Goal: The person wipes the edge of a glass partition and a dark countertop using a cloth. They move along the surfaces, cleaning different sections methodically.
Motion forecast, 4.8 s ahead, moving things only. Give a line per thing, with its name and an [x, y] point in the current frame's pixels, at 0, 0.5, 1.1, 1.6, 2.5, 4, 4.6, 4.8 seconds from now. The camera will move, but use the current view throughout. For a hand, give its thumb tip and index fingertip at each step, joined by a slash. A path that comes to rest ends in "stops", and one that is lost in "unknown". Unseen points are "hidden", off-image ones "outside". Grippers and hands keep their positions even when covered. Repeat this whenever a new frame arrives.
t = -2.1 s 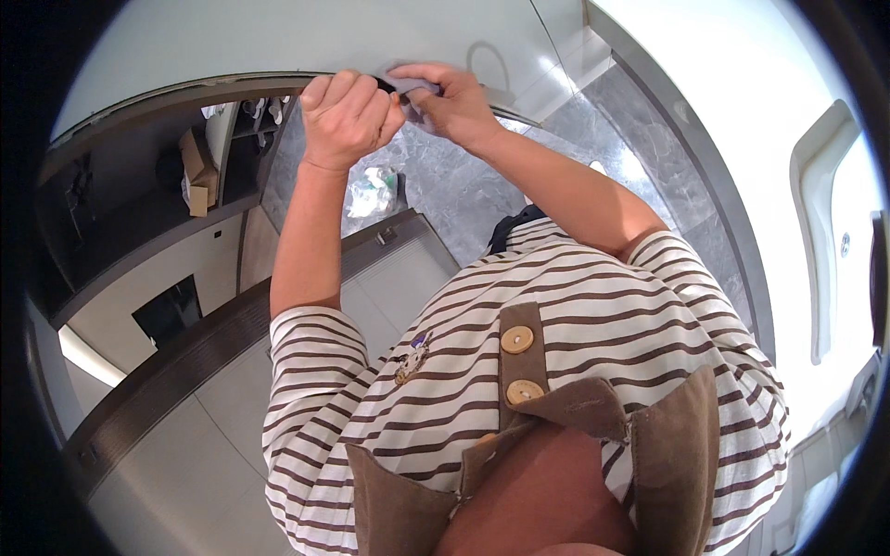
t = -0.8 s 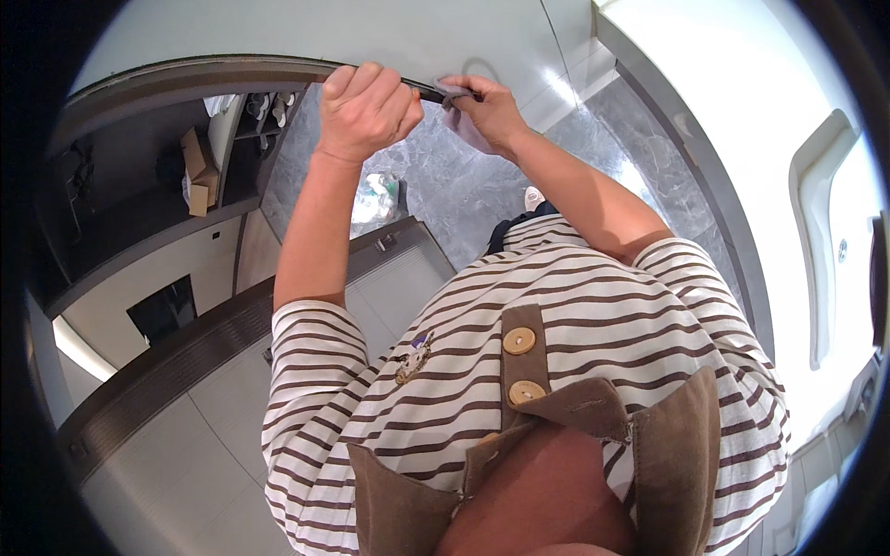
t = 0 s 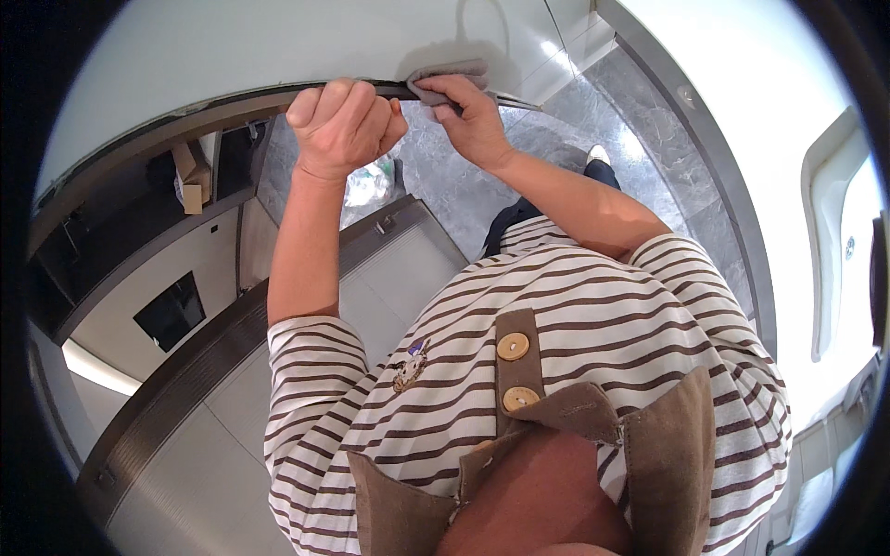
gray-purple cleaning cloth: [445, 79] [467, 90] [486, 95] [486, 107] [494, 101] [476, 57] [427, 38] [421, 33]
left hand: [390, 97]/[372, 120] [385, 112]/[373, 127] [374, 112]/[362, 127] [380, 116]/[367, 132] [373, 114]/[362, 132] [413, 38]/[407, 54] [401, 33]/[421, 3] [382, 32]/[400, 6]
right hand: [439, 106]/[422, 81] [463, 112]/[452, 92] [484, 109]/[473, 94] [484, 108]/[479, 92] [495, 108]/[490, 94] [470, 69]/[471, 52] [420, 54]/[422, 3] [411, 54]/[411, 1]

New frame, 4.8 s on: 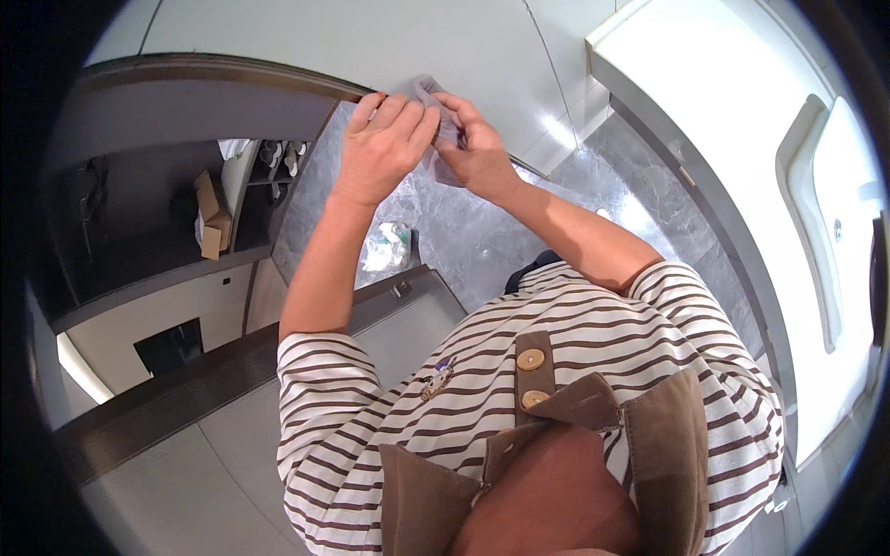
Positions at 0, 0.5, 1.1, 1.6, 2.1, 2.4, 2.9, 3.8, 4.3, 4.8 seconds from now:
gray-purple cleaning cloth: [441, 128] [365, 120] [395, 153] [384, 181] [354, 241] [387, 220] [392, 209] [416, 188] [435, 166] [444, 168]
left hand: [416, 127]/[428, 110] [320, 107]/[330, 90] [352, 148]/[356, 134] [349, 184]/[351, 169] [311, 245]/[308, 239] [340, 215]/[342, 214] [340, 207]/[342, 207] [381, 191]/[383, 185] [385, 165]/[386, 159] [391, 163]/[385, 153]
right hand: [434, 144]/[433, 102] [367, 143]/[350, 85] [388, 151]/[375, 120] [383, 175]/[366, 152] [345, 222]/[322, 199] [379, 199]/[362, 175] [379, 189]/[364, 166] [410, 185]/[397, 157] [397, 178]/[395, 156] [411, 186]/[415, 168]

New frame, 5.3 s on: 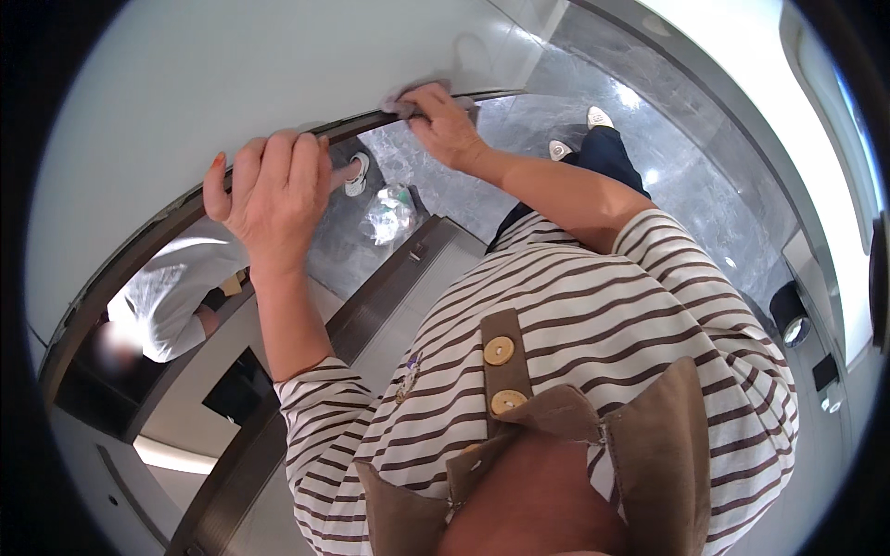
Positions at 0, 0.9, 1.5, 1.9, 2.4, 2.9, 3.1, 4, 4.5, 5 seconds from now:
gray-purple cleaning cloth: [420, 103] [442, 63] [471, 80] [490, 111] [476, 106] [492, 105] [497, 97] [508, 75] [513, 70] [521, 86]
left hand: [313, 138]/[306, 145] [336, 48]/[323, 67] [316, 72]/[295, 117] [290, 97]/[278, 138] [296, 86]/[284, 124] [299, 60]/[286, 91] [308, 38]/[293, 67] outside outside outside
right hand: [417, 118]/[406, 100] [437, 77]/[430, 62] [468, 94]/[457, 83] [492, 95]/[489, 83] [478, 92]/[473, 84] [493, 88]/[486, 81] [498, 85]/[488, 78] [514, 78]/[504, 71] [520, 73]/[510, 64] [526, 76]/[522, 69]

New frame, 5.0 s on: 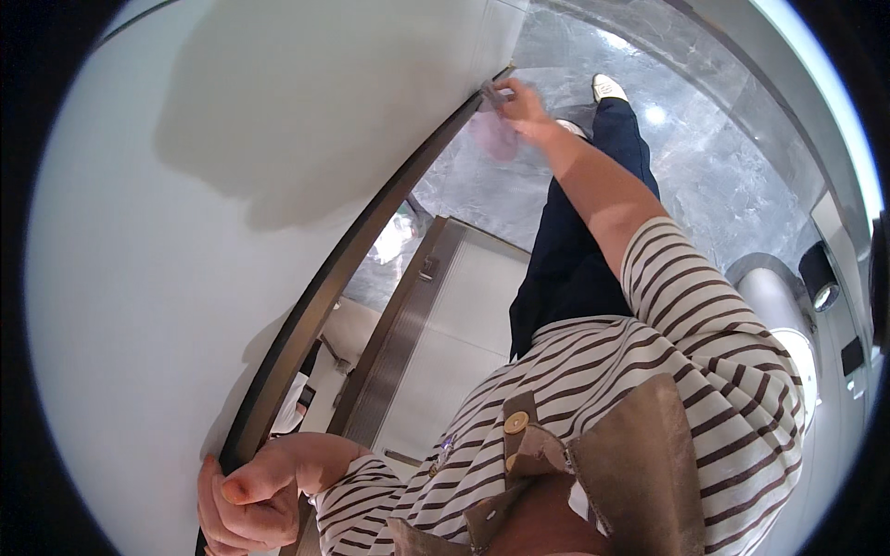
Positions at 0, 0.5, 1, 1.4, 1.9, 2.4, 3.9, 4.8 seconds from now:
gray-purple cleaning cloth: [494, 118] [485, 110] [462, 152] [401, 275] [375, 383] [362, 425] [349, 411] [334, 385]
left hand: [221, 489]/[216, 458] [238, 511]/[225, 475] [261, 495]/[260, 478] [295, 474]/[298, 473] [334, 455]/[335, 462] [354, 421]/[346, 424] [345, 410]/[337, 413] [337, 381]/[323, 392]
right hand: [497, 104]/[490, 91] [489, 106]/[478, 91] [456, 153]/[445, 132] [405, 279]/[378, 256] [371, 388]/[340, 369] [365, 430]/[339, 423] [376, 413]/[342, 408] [434, 396]/[402, 388]

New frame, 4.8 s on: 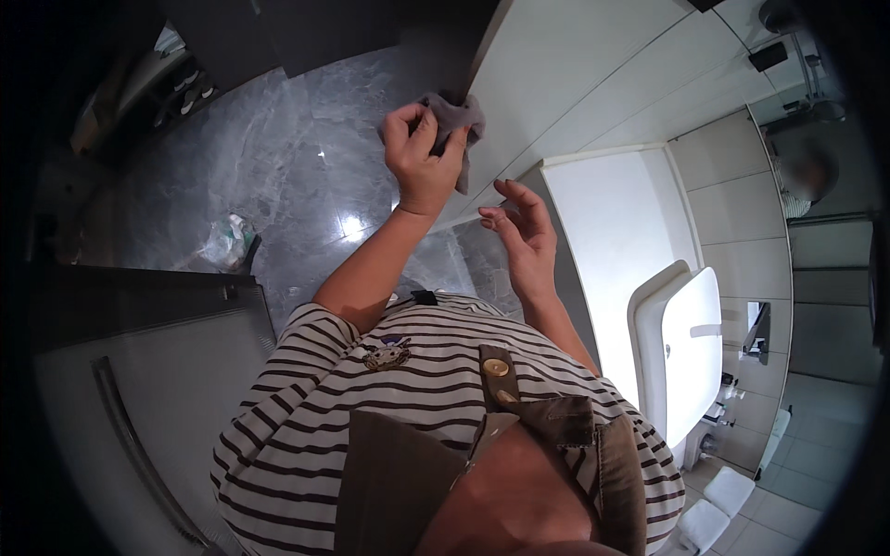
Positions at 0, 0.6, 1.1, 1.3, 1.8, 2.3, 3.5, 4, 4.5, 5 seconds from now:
gray-purple cleaning cloth: [449, 125] [449, 109] [441, 124] [433, 121] [439, 93] [453, 117] [464, 104] [425, 150] [443, 113] [456, 96]
left hand: [462, 129]/[443, 110] [482, 112]/[457, 83] [463, 131]/[456, 117] [458, 128]/[449, 108] [496, 118]/[480, 92] [509, 137]/[507, 118] [514, 124]/[512, 103] [460, 163]/[452, 149] [488, 141]/[480, 116] [508, 126]/[496, 101]
right hand: [500, 218]/[505, 184] [527, 179]/[530, 150] [515, 45]/[498, 35] [479, 64]/[464, 54] [465, 118]/[458, 26] [474, 125]/[473, 21] [491, 118]/[472, 48] [468, 123]/[456, 57] [464, 122]/[478, 76] [479, 92]/[502, 79]

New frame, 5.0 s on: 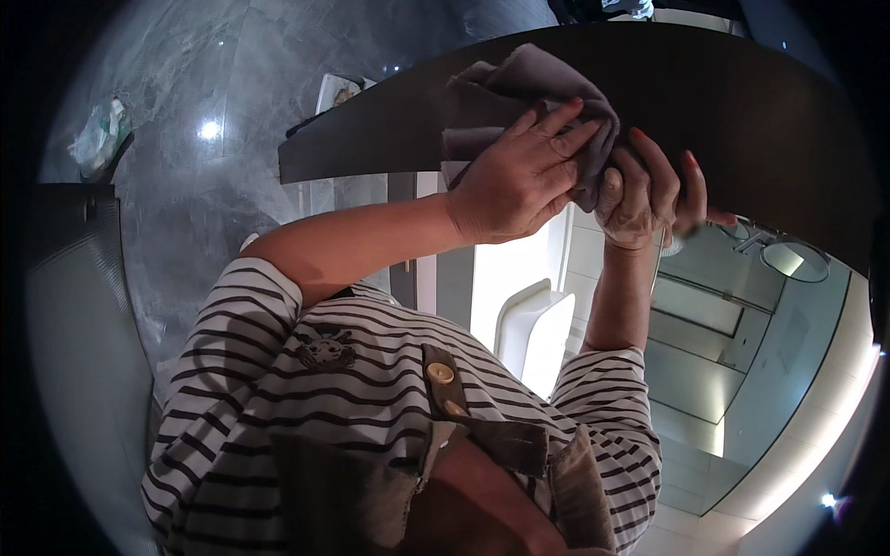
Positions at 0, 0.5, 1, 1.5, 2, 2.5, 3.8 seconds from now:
gray-purple cleaning cloth: [533, 117] [471, 121] [483, 123] [511, 123] [481, 120] [488, 94] [393, 111]
left hand: [568, 191]/[579, 163] [509, 172]/[514, 148] [524, 177]/[529, 148] [550, 185]/[558, 157] [523, 171]/[518, 156] [552, 179]/[552, 155] [432, 135]/[431, 125]
right hand: [598, 167]/[606, 153] [629, 155]/[636, 144] [640, 156]/[637, 141] [639, 165]/[639, 149] [641, 170]/[635, 164] [633, 172]/[625, 156] [547, 172]/[551, 166]

